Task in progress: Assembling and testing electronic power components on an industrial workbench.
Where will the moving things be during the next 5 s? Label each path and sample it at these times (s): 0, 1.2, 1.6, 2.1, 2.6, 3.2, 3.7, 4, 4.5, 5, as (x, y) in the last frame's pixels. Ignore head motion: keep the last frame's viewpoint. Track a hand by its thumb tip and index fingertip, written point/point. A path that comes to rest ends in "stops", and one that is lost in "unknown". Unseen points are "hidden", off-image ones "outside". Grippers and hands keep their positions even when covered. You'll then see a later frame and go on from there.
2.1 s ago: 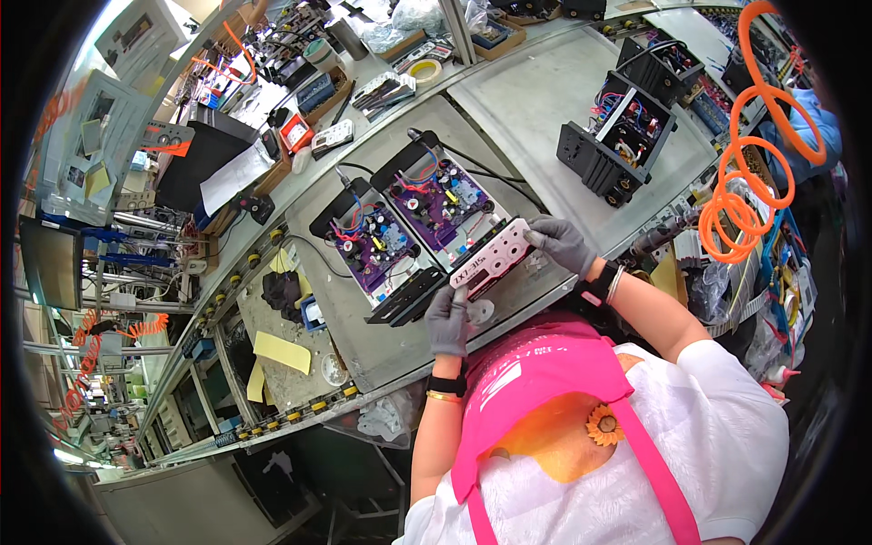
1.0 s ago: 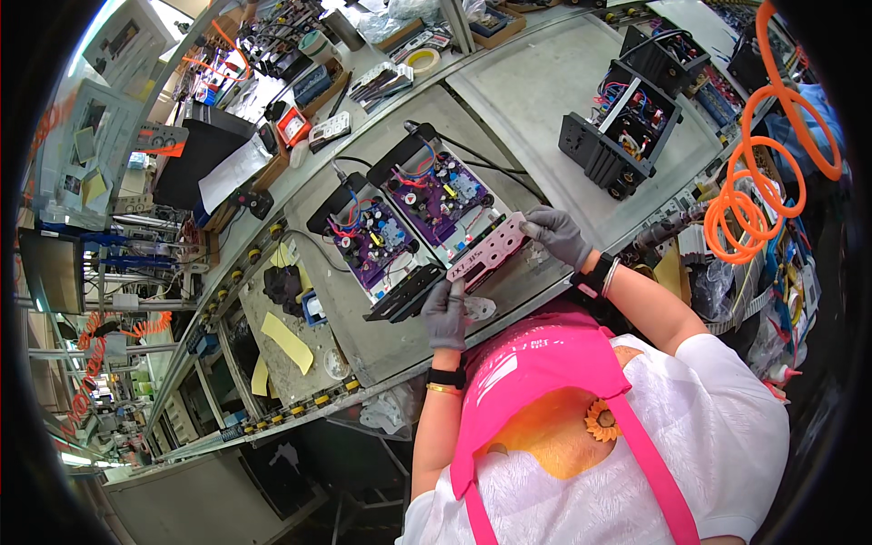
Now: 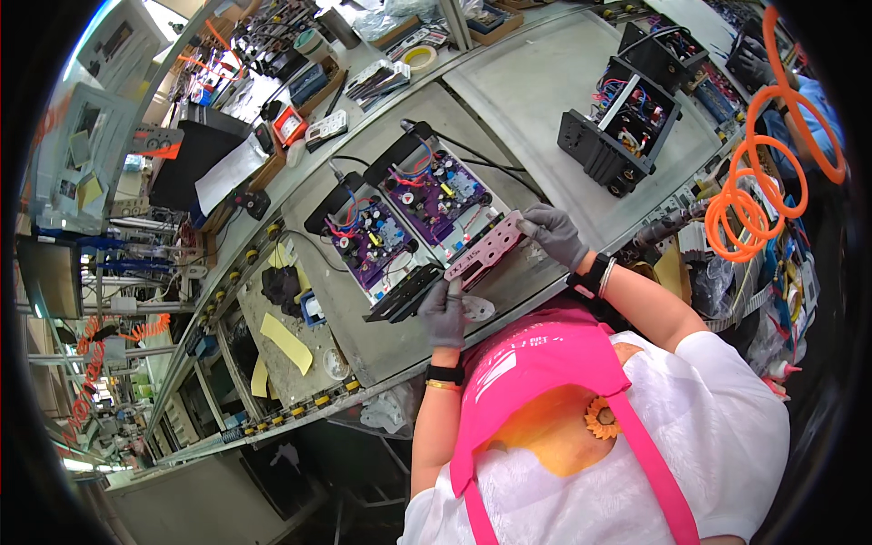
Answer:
white printed control faceplate: (484, 251) (486, 244) (486, 244) (486, 244) (486, 244) (486, 244) (486, 244) (486, 244) (486, 244) (496, 238)
white printed control faceplate: hidden hidden hidden hidden (580, 292) (435, 330) (421, 335) (430, 342) (410, 293) (399, 327)
crumpled white backing film: (478, 309) hidden hidden hidden (493, 353) (456, 371) (445, 370) (442, 368) (395, 387) (393, 397)
left hand: (457, 281)/(457, 278) (457, 274)/(440, 290) (444, 300)/(436, 295) (466, 309)/(458, 305) (500, 307)/(506, 302) (420, 326)/(434, 326) (412, 336)/(415, 326) (407, 345)/(415, 334) (370, 358)/(361, 352) (376, 370)/(381, 361)
right hand: (521, 226)/(519, 226) (534, 226)/(550, 225) (690, 249)/(690, 255) (705, 249)/(709, 247) (610, 303)/(606, 296) (459, 347)/(431, 326) (444, 344)/(413, 330) (439, 323)/(428, 313) (451, 272)/(447, 267) (453, 276)/(442, 239)

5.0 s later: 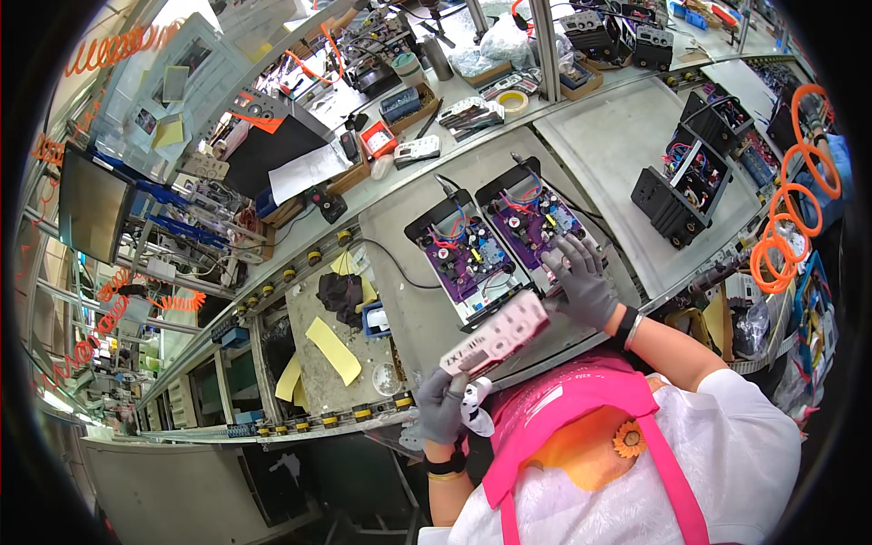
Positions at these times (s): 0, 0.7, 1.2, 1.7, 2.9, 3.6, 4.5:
white printed control faceplate: (589, 267) (570, 238) stops
white printed control faceplate: (495, 337) (506, 326) (503, 315) stops
open welder chassis with purple circuit board: (542, 226) (534, 205) stops
crumpled white backing film: (476, 406) (491, 382) (493, 362) stops
left hand: (465, 376)/(469, 369) (478, 355)/(485, 347) (479, 340)/(477, 329) (477, 339)/(475, 327) (475, 335)/(477, 330) (475, 332)/(473, 336) (474, 329)/(468, 339)
right hand: (548, 297)/(547, 260) (559, 296)/(554, 284) (536, 295)/(532, 295) (535, 294)/(534, 295) (533, 292)/(531, 294) (528, 296)/(531, 295) (527, 295)/(537, 293)

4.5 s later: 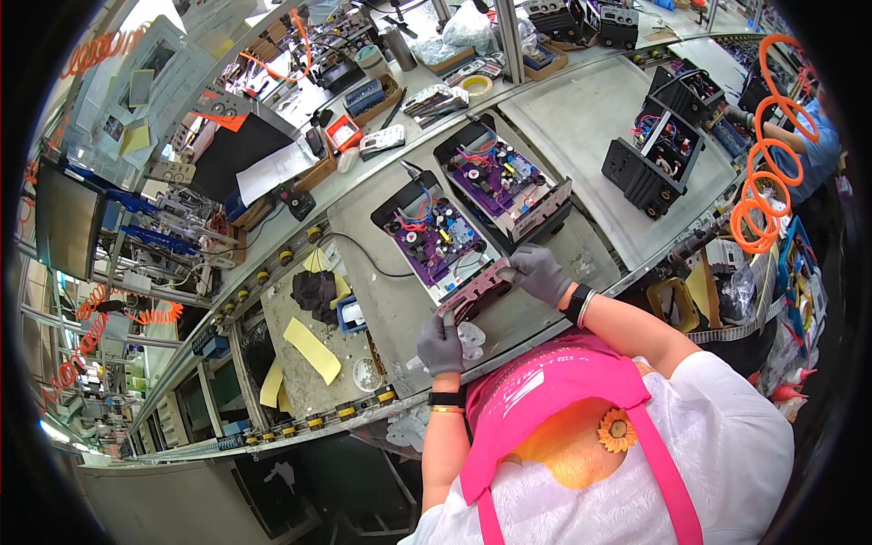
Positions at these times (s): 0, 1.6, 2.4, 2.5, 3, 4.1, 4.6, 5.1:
crumpled white backing film: (470, 341) (379, 420) (396, 428) (395, 431) (400, 433) hidden hidden hidden
left hand: (450, 314)/(445, 325) (400, 407)/(397, 405) (372, 449)/(383, 429) (372, 449)/(380, 432) (402, 437)/(394, 433) (388, 384)/(390, 379) (538, 325)/(547, 319) (552, 310)/(558, 306)
right hand: (501, 274)/(512, 271) (736, 305)/(737, 298) (760, 303)/(763, 294) (742, 279)/(746, 274) (754, 280)/(755, 282) (762, 294)/(763, 293) (743, 307)/(745, 306) (733, 297)/(735, 299)

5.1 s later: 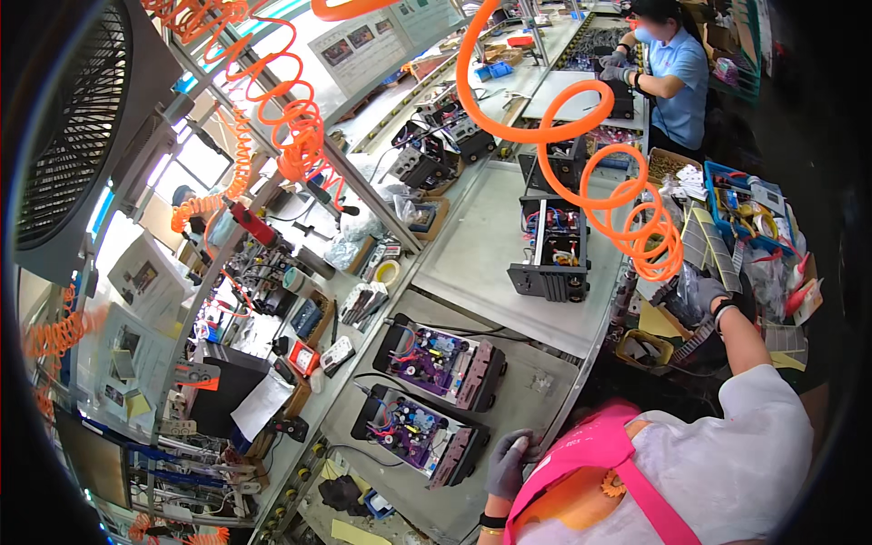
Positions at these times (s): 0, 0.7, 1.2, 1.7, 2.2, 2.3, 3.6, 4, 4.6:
white printed control faceplate: (476, 375) (476, 375) (476, 375) (476, 375) (476, 375) (476, 375) (444, 362) (435, 359) (434, 363)
open welder chassis with purple circuit board: (439, 361) (439, 361) (439, 361) (439, 361) (439, 361) (439, 361) (458, 378) stops
small black control knob: hidden hidden hidden hidden hidden hidden hidden (474, 336) (450, 337)
left hand: (522, 440)/(528, 432) (512, 406)/(535, 398) (517, 410)/(524, 399) (500, 394)/(509, 391) (493, 397)/(493, 400) (490, 392)/(491, 394) (498, 400)/(512, 380) (502, 398)/(507, 400) (502, 396)/(508, 398)
right hand: (695, 289)/(698, 288) (584, 378)/(580, 371) (496, 442)/(486, 437) (486, 426)/(486, 412) (493, 377)/(491, 367) (501, 389)/(497, 379) (514, 359)/(504, 350) (479, 338)/(456, 322) (466, 338)/(450, 338)

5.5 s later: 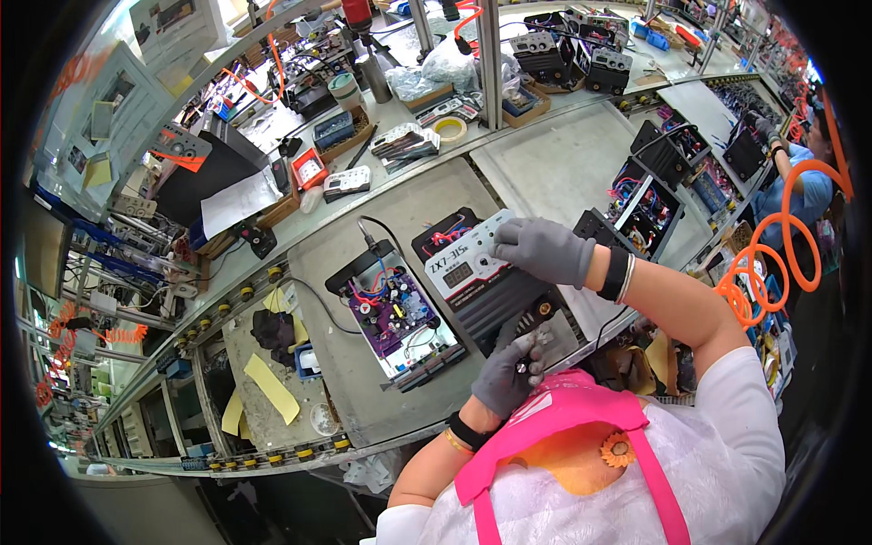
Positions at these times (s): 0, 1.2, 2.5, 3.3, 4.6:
white printed control faceplate: (474, 255) (468, 247) (462, 251) (464, 245) (456, 245)
small black control knob: (522, 368) (519, 358) (516, 343) (520, 346) (527, 348)
left hand: (529, 338)/(531, 342) (530, 328)/(527, 338) (494, 298)/(522, 302) (497, 301)/(525, 297) (520, 307)/(526, 304)
right hand: (508, 258)/(501, 253) (500, 247)/(493, 243) (508, 249)/(484, 238) (525, 288)/(509, 286) (481, 247)/(476, 245)

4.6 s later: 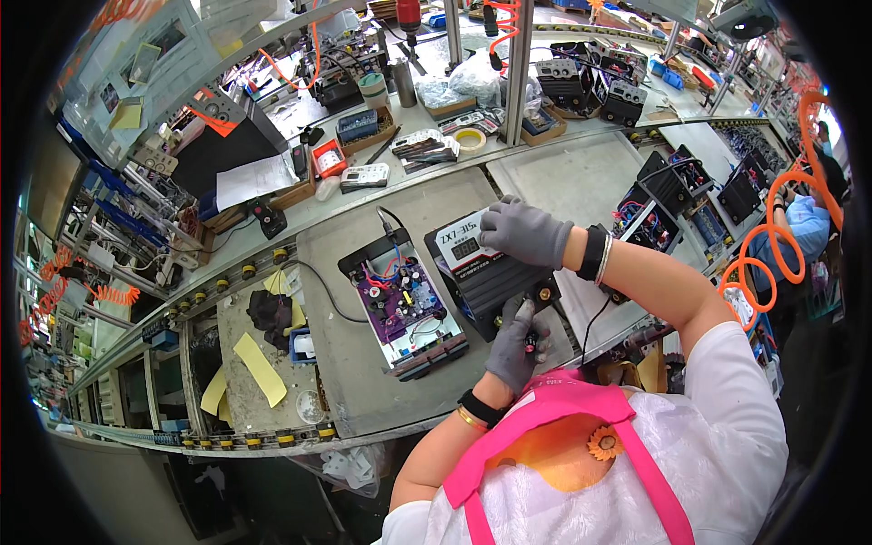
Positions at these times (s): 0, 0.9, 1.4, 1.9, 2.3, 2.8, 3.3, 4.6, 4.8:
white printed control faceplate: (474, 237) (473, 242) (477, 247) (470, 260) (514, 298) (540, 356) (551, 357) (563, 357) (563, 356)
open welder chassis with purple circuit board: (493, 270) (493, 274) (494, 280) (496, 281) (513, 279) (515, 307) stops
left hand: (528, 304)/(532, 303) (537, 311)/(532, 297) (539, 317)/(535, 305) (536, 326)/(538, 328) (539, 346)/(541, 350) (567, 375)/(564, 378) (567, 404)/(565, 388) (541, 366)/(544, 359) (543, 367)/(546, 359)
right hand: (497, 243)/(492, 241) (498, 251)/(493, 248) (501, 254)/(498, 253) (464, 254)/(470, 236) (498, 297)/(499, 277) (548, 365)/(549, 322) (560, 367)/(566, 320) (561, 367)/(566, 328) (562, 368)/(567, 330)

